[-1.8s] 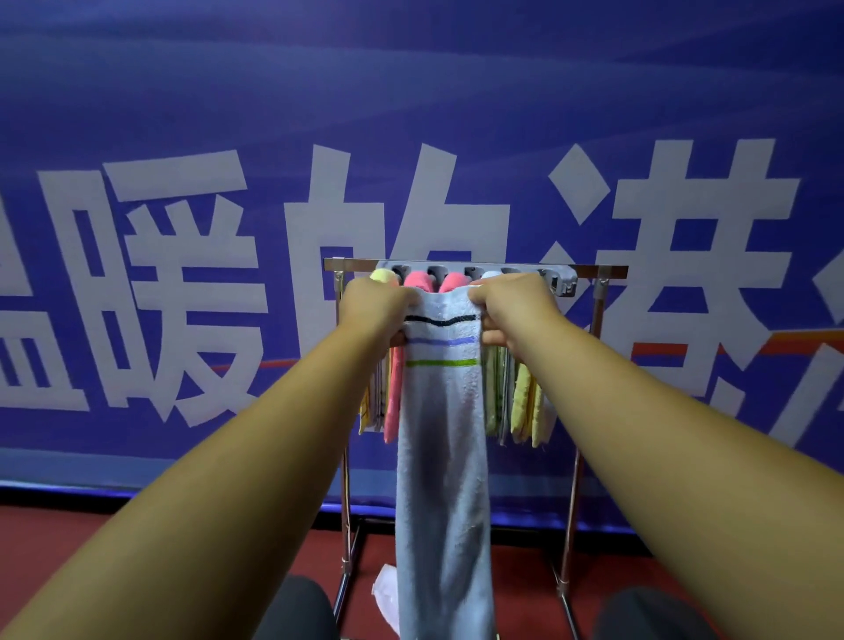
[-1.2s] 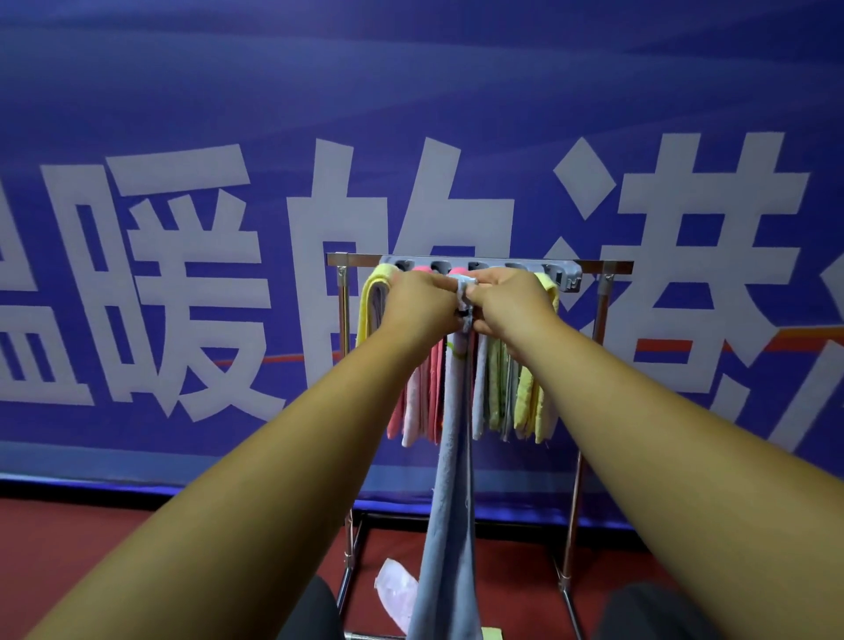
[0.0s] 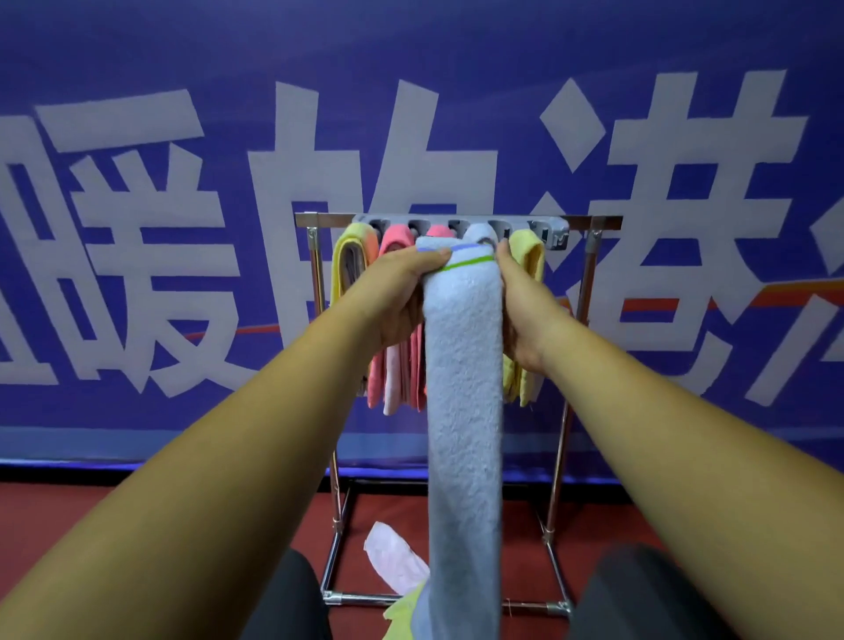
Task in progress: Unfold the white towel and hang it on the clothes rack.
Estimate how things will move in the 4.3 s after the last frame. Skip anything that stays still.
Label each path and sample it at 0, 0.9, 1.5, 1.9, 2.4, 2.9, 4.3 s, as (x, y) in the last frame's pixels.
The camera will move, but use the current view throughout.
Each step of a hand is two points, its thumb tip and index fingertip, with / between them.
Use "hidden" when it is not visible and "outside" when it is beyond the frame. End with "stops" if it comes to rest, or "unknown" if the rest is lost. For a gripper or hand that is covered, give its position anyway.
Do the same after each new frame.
pale blue-white striped towel: (464, 442) (439, 508) (450, 449) (455, 441) (464, 449) (461, 442) (479, 363)
left hand: (448, 258)/(462, 257) (439, 389)/(430, 416) (465, 516)/(436, 472) (425, 484)/(426, 487) (432, 501)/(420, 477) (433, 476)/(423, 474) (445, 368)/(446, 373)
right hand: (496, 234)/(457, 270) (457, 423)/(443, 430) (448, 436)/(464, 426) (459, 448)/(462, 436) (463, 458)/(481, 439) (462, 451)/(473, 438) (516, 387)/(502, 377)

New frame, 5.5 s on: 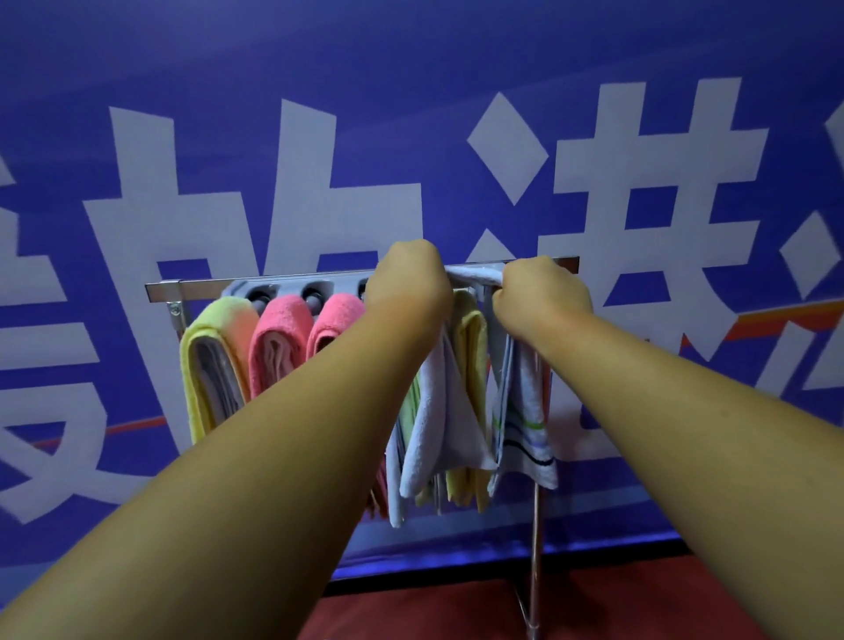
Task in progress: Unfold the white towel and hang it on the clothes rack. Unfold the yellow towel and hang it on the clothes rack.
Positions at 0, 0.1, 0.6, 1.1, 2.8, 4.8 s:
pale blue-white striped towel: (448, 396) (451, 399) (453, 426) (458, 338) (449, 461) (449, 461)
left hand: (422, 293)/(428, 291) (426, 305)/(431, 300) (453, 348)/(452, 355) (456, 416)/(474, 405) outside outside
right hand: (507, 288)/(515, 280) (508, 295)/(515, 288) (497, 336)/(499, 348) (462, 388)/(468, 382) outside outside

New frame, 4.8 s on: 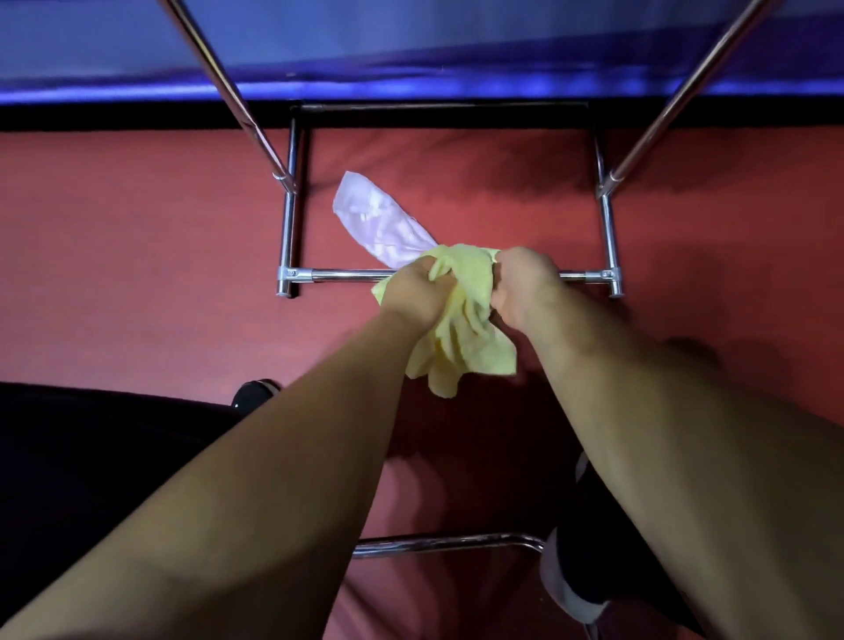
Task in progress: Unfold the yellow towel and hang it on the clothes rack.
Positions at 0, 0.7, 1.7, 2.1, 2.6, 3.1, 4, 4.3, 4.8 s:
left hand: (449, 276)/(448, 274) outside outside outside/(447, 37) outside/(447, 24) outside/(310, 27) (282, 42)/(339, 36) (278, 64)/(334, 69) (282, 52)/(343, 40)
right hand: (497, 267)/(488, 264) (556, 44)/(524, 58) (646, 32)/outside (574, 63)/(500, 42) outside outside outside/(517, 4) (502, 8)/(581, 73) (461, 61)/(474, 80)

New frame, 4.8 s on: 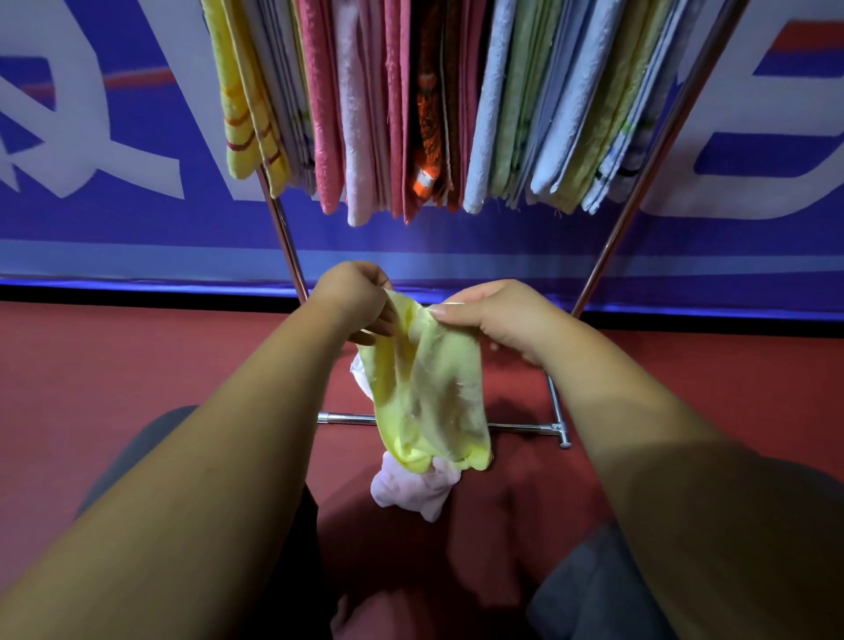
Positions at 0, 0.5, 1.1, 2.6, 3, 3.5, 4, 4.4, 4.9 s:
plain yellow towel: (429, 383) (423, 396) (430, 376) (452, 360) (458, 343) (454, 211) (503, 138) (497, 173) (450, 241)
left hand: (365, 300)/(389, 297) (368, 277)/(378, 285) (403, 309)/(434, 299) (385, 244)/(375, 237) outside unknown
right hand: (433, 311)/(439, 315) (441, 364)/(415, 360) (443, 309)/(448, 284) (509, 250)/(533, 264) outside unknown

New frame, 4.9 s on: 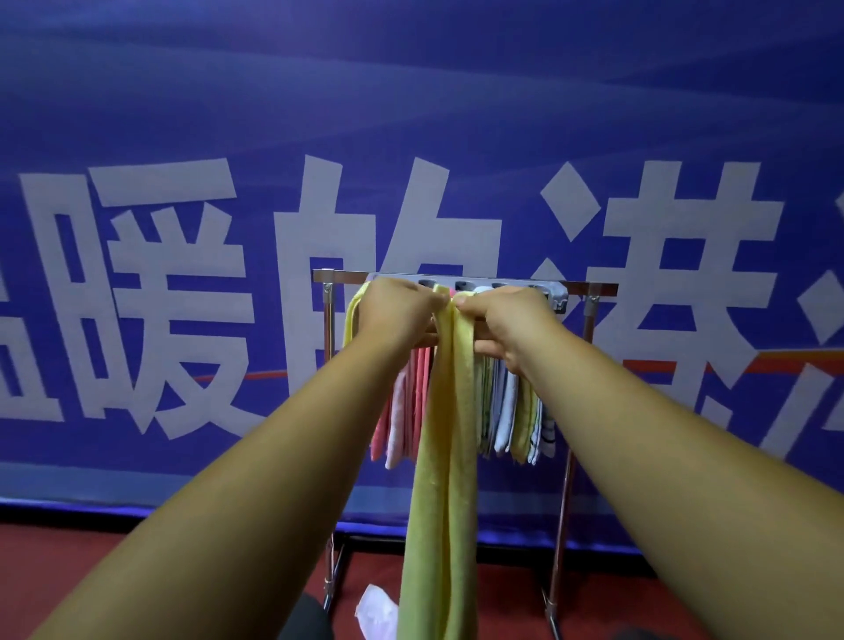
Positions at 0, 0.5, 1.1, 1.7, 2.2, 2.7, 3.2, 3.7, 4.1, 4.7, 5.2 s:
plain yellow towel: (444, 482) (443, 491) (457, 481) (457, 493) (440, 505) (436, 499) (439, 507) (457, 477) (463, 474) (443, 495) (447, 520)
left hand: (442, 298)/(436, 304) (461, 315)/(465, 301) (452, 335)/(449, 319) (459, 331)/(464, 347) (409, 377)/(417, 389) (414, 410)/(429, 419) (428, 502)/(429, 536) (454, 530)/(443, 532) (437, 518)/(425, 532) (431, 485)/(428, 478) (442, 468)/(437, 457)
right hand: (453, 300)/(462, 299) (463, 293)/(468, 297) (477, 290)/(475, 299) (504, 315)/(474, 339) (448, 445)/(449, 452) (444, 490)/(436, 493) (469, 465)/(438, 480) (474, 454)/(461, 470) (480, 461)/(472, 469) (453, 521)/(448, 511) (465, 503)/(474, 476)

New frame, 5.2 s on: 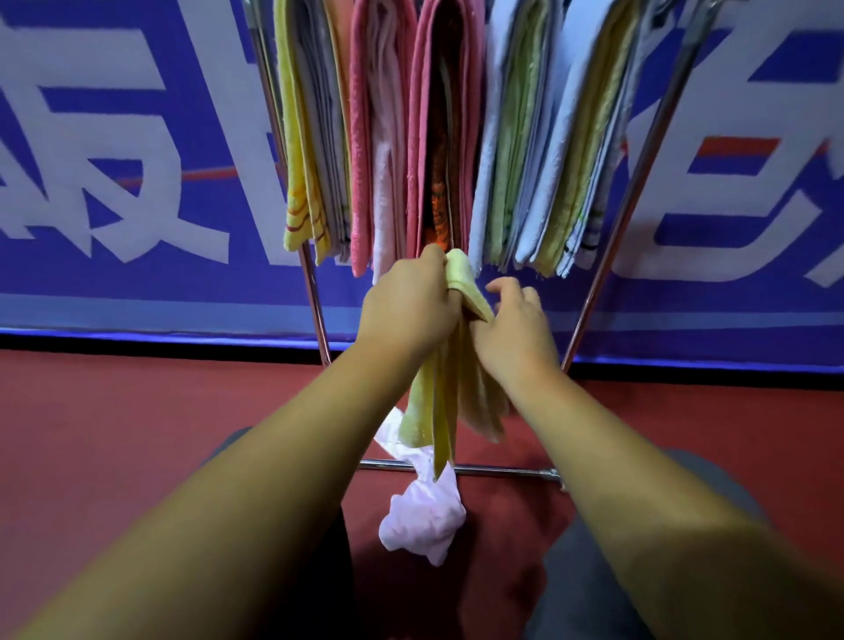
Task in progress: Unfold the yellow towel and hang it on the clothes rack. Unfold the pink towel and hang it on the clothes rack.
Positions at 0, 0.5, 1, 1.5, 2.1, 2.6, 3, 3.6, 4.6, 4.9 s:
plain yellow towel: (452, 343) (524, 234) (633, 206) (629, 155) (614, 179) (596, 194) (603, 152) (607, 156) (600, 265) hidden
left hand: (447, 280)/(440, 265) (508, 151)/(499, 138) (722, 10)/(701, 31) outside (648, 20)/(636, 15) (674, 69)/(655, 91) (616, 196)/(602, 217) (587, 240)/(583, 248) (452, 433)/(450, 437) (423, 502)/(421, 504)
right hand: (476, 323)/(489, 290) (625, 139)/(587, 150) outside outside (701, 58)/(706, 57) (690, 74)/(674, 90) (638, 178)/(629, 175) (641, 215)/(647, 214) (492, 428)/(487, 435) (464, 500)/(463, 514)

